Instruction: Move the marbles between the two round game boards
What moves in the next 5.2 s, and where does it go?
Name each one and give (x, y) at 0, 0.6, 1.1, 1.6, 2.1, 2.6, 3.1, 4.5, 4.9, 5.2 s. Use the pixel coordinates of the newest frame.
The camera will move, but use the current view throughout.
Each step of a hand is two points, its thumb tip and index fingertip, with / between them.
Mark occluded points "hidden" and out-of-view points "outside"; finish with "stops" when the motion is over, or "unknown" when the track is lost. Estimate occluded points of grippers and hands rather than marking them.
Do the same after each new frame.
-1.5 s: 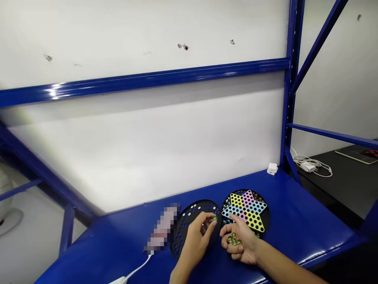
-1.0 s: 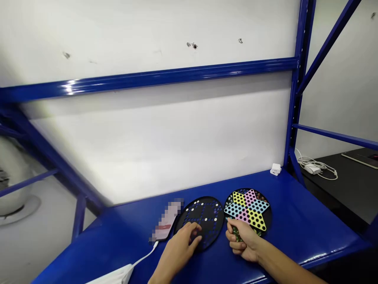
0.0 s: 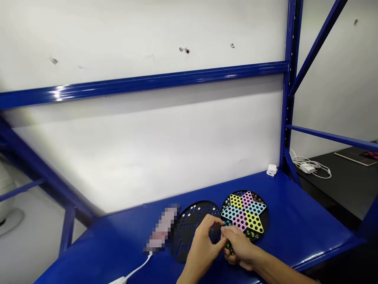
round perforated board lid, black with printed white face: (196, 230) (196, 230) (196, 230) (196, 230) (196, 230) (196, 230) (196, 230) (201, 209) (244, 212) (245, 220)
left hand: (223, 233)/(224, 228) (229, 239)/(228, 236) (229, 241)/(229, 242) (229, 241)/(229, 242) (228, 241)/(228, 243) (228, 242)/(228, 243) (228, 243)/(228, 245) (181, 223)/(183, 230) (220, 196)/(219, 207) (221, 203)/(221, 211)
right hand: (220, 224)/(223, 238) (255, 207)/(257, 215) (255, 209)/(257, 216) (257, 208)/(260, 216) (260, 207)/(262, 215) (261, 198)/(267, 207) (261, 196)/(266, 206) (271, 202)/(268, 204) (270, 198)/(267, 201) (264, 208)/(265, 205)

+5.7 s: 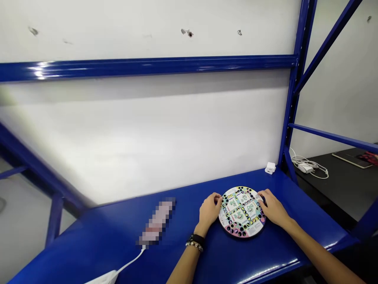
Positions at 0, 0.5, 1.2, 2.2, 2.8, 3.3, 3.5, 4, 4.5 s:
round Chinese checkers board with colorful star: hidden hidden hidden hidden (242, 213) (245, 211) (247, 210) stops
round perforated board lid, black with printed white face: (242, 211) (242, 213) (242, 212) (246, 215) (190, 208) (193, 218) (199, 221) (200, 238) (200, 238)
left hand: (221, 199)/(222, 200) (236, 218)/(228, 197) (229, 212)/(226, 198) (228, 208)/(227, 194) (187, 218)/(186, 208) (208, 233)/(212, 227) (219, 239)/(222, 240) (231, 206)/(231, 199) (235, 197)/(232, 194)
right hand: (259, 200)/(256, 196) (248, 219)/(249, 197) (253, 210)/(255, 194) (259, 200)/(257, 193) (258, 208)/(254, 203) (262, 204)/(259, 203) (262, 203)/(260, 202) (260, 205)/(259, 202) (259, 205)/(259, 204)

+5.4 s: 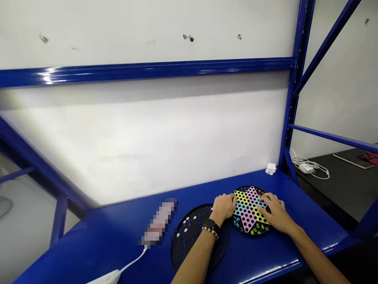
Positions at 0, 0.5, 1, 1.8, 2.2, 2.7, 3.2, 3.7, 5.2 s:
left hand: (235, 196)/(233, 200) (236, 195)/(231, 202) (227, 190)/(226, 201) (224, 209)/(219, 215) (225, 205)/(226, 201) (227, 204)/(229, 206) (228, 202)/(227, 206) (230, 214)/(230, 215) (238, 216)/(236, 224)
right hand: (260, 207)/(258, 203) (260, 207)/(258, 203) (259, 207)/(258, 203) (260, 207)/(258, 203) (259, 207)/(257, 203) (259, 207)/(257, 203) (259, 207)/(257, 204) (259, 207)/(259, 204) (262, 203)/(268, 212)

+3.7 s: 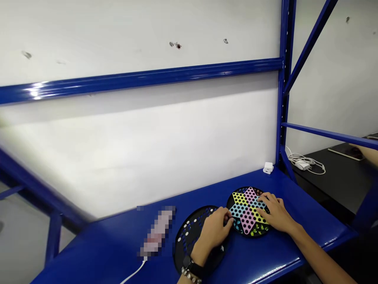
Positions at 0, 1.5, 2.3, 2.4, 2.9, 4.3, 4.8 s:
left hand: (230, 217)/(230, 218) (238, 219)/(237, 226) (238, 216)/(235, 226) (237, 215)/(234, 225) (218, 211)/(216, 218) (231, 217)/(232, 221) (234, 220)/(235, 219)
right hand: (259, 207)/(258, 204) (261, 203)/(268, 212) stops

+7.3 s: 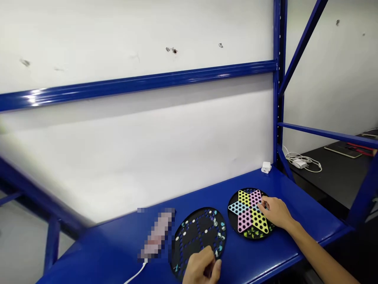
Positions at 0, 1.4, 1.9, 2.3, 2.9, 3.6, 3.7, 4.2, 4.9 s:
round perforated board lid, black with printed white face: (198, 242) (205, 222) stops
left hand: (215, 249)/(209, 267) (237, 232)/(235, 231) (234, 226)/(236, 224) (232, 213)/(234, 214) (235, 215)/(232, 214) (239, 215)/(236, 217) (240, 214)/(236, 216) (239, 217)/(239, 219) (239, 216)/(237, 224)

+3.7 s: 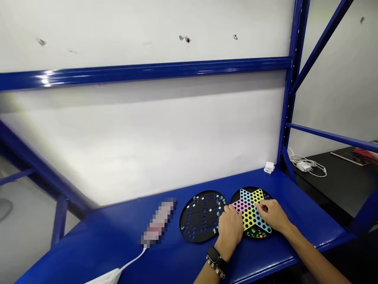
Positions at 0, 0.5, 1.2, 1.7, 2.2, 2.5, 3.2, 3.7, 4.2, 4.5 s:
bunch of yellow-green marbles: hidden hidden hidden hidden (230, 214) (212, 214) (220, 210) stops
left hand: (239, 212)/(235, 213) (238, 214)/(237, 217) (238, 213)/(236, 221) (239, 215)/(237, 224) (230, 207)/(230, 218) (215, 209)/(212, 214) (236, 216)/(236, 216) (233, 231)/(234, 220) (243, 235)/(241, 223) (240, 227)/(237, 211)
right hand: (257, 204)/(267, 214) (257, 204)/(266, 214) (257, 204)/(267, 214) (257, 205)/(266, 214) (257, 205)/(265, 214) (257, 205)/(265, 215) (256, 206)/(264, 215) (257, 207)/(262, 215) (250, 218)/(252, 217) (246, 224)/(248, 220)

